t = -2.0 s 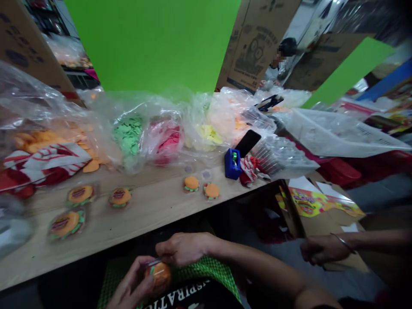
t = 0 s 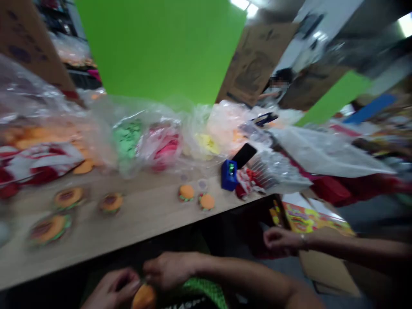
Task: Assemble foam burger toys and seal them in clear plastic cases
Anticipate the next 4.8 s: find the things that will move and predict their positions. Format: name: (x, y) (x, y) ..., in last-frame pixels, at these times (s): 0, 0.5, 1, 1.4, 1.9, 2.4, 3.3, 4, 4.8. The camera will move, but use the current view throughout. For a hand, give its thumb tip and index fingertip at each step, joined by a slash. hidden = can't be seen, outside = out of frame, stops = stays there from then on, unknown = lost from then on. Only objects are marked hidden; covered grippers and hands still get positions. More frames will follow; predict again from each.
foam burger in clear plastic case: (144, 296) (120, 245) (96, 225) (104, 223) (119, 206) (126, 218) (143, 207) (141, 193) (141, 193)
foam burger in clear plastic case: (187, 193) (187, 193) (187, 193) (187, 193) (187, 193) (187, 193) (187, 193) (180, 197) (171, 201)
right hand: (148, 292)/(155, 281) (130, 230)/(143, 236) (113, 225)/(125, 230) (110, 207)/(114, 211) (120, 187)/(127, 192) (128, 196)/(130, 206) (141, 189)/(141, 192) (179, 179)/(179, 172) (176, 183)/(182, 170)

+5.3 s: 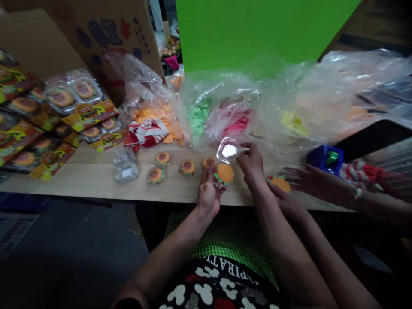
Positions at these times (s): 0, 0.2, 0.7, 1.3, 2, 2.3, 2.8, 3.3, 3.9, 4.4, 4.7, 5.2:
foam burger in clear plastic case: (224, 174) (219, 173) (217, 170) (221, 184) (219, 185) (219, 182) (216, 181) (215, 185) (216, 187) (208, 188) (208, 189) (198, 181)
left hand: (214, 166)/(215, 164) (205, 159)/(215, 163) (220, 170)/(210, 163) (216, 177)/(213, 181) (213, 178)/(211, 182) (214, 180)/(210, 183) (213, 183)/(210, 185) (210, 181)/(207, 185) (206, 177)/(205, 184) (216, 187)/(212, 180) (215, 186)/(210, 179) (203, 175)/(196, 171)
right hand: (240, 155)/(240, 145) (236, 158)/(235, 142) (234, 175)/(221, 169) (226, 171)/(222, 173) (226, 172)/(221, 174) (225, 168)/(222, 171) (224, 168)/(220, 172) (222, 171)/(219, 175) (222, 172)/(223, 175) (214, 176)/(220, 181) (214, 177)/(219, 183) (213, 181)/(217, 191)

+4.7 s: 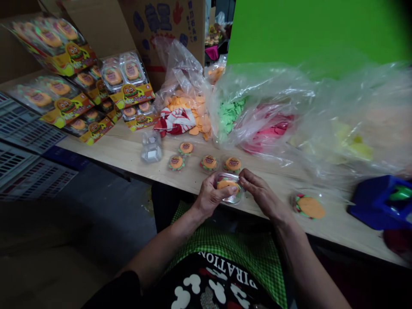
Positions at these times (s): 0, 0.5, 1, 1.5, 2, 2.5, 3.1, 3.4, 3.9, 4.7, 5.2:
foam burger in clear plastic case: (229, 188) (219, 178) (224, 178) (246, 193) (251, 180) (248, 177) (256, 180) (246, 186) (240, 189) (260, 188) (244, 199)
left hand: (239, 188)/(232, 179) (227, 173)/(218, 168) (226, 171)/(221, 168) (247, 179)/(247, 182) (252, 186)/(240, 185) (246, 172)/(236, 173) (256, 187)/(244, 172) (258, 191)/(245, 176) (253, 191)/(239, 179) (270, 207)/(254, 177) (242, 183)/(238, 184)
right hand: (239, 178)/(242, 185) (235, 182)/(236, 193) (239, 183)/(241, 194) (252, 177)/(252, 184) (259, 167)/(263, 177) (257, 174)/(255, 177) (270, 176)/(272, 184) (262, 179)/(264, 188) (255, 180)/(258, 190) (268, 184)/(268, 184) (258, 192)/(259, 198)

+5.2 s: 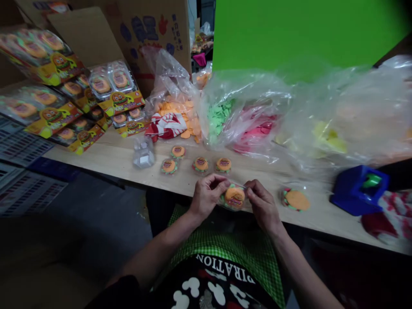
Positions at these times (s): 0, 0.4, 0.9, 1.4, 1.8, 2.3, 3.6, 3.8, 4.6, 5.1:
foam burger in clear plastic case: (234, 197) (226, 231) (227, 248) (228, 251) (227, 244) (227, 248) (241, 223) (242, 216) (250, 192) (270, 187)
left hand: (231, 181)/(228, 182) (221, 217)/(220, 218) (221, 235)/(221, 238) (224, 237)/(224, 241) (230, 236)/(228, 233) (227, 236)/(226, 238) (226, 202)/(250, 220) (229, 197)/(256, 214) (239, 179)/(257, 183) (256, 173)/(272, 174)
right hand: (247, 188)/(249, 194) (235, 221)/(241, 231) (233, 240)/(242, 250) (234, 242)/(243, 254) (230, 235)/(237, 243) (229, 237)/(233, 246) (242, 204)/(245, 211) (240, 196)/(243, 203) (249, 203)/(237, 180) (279, 169)/(270, 166)

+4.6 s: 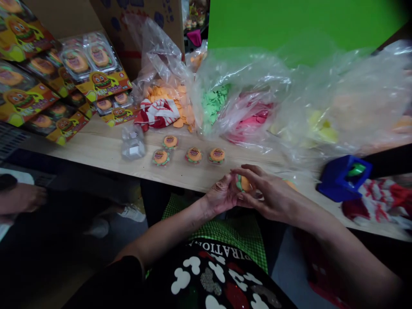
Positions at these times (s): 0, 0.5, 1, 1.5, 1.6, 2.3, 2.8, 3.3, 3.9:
foam burger in clear plastic case: (243, 183) (262, 179) (257, 180) (225, 220) (224, 224) (214, 233) (211, 236) (210, 235) (213, 233)
left hand: (233, 170)/(250, 174) (250, 164)/(265, 165) (258, 168)/(257, 167) (224, 217)/(222, 211) (222, 219)/(221, 213) (218, 221)/(217, 224) (218, 222)/(214, 223) (216, 222)/(214, 223) (208, 224)/(205, 219)
right hand: (241, 194)/(231, 172) (274, 161)/(264, 157) (273, 172)/(268, 164) (233, 212)/(237, 221) (230, 213)/(239, 224) (222, 223)/(230, 231) (219, 226)/(225, 232) (219, 222)/(228, 233) (222, 222)/(229, 234)

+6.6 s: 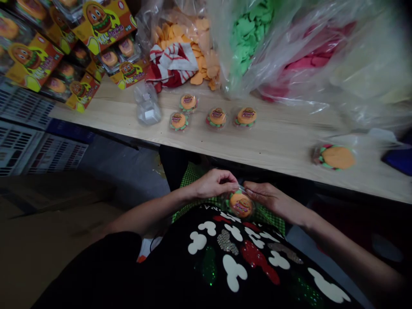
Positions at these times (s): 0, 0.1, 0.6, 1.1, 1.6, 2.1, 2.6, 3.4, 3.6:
foam burger in clear plastic case: (241, 203) (241, 201) (238, 196) (247, 159) (247, 162) (252, 166) (253, 167) (247, 180) (237, 189)
left hand: (244, 189)/(237, 189) (242, 185)/(237, 186) (225, 184)/(235, 181) (233, 139)/(263, 149) (233, 136)/(261, 146) (240, 140)/(259, 148) (242, 142)/(255, 151) (255, 172)/(252, 168) (248, 188)/(243, 182)
right hand: (244, 191)/(251, 201) (244, 188)/(253, 197) (248, 186)/(243, 184) (263, 150)/(252, 130) (299, 112)/(266, 105) (293, 96)/(263, 111) (268, 151)/(252, 130) (257, 163)/(260, 170) (249, 183)/(250, 184)

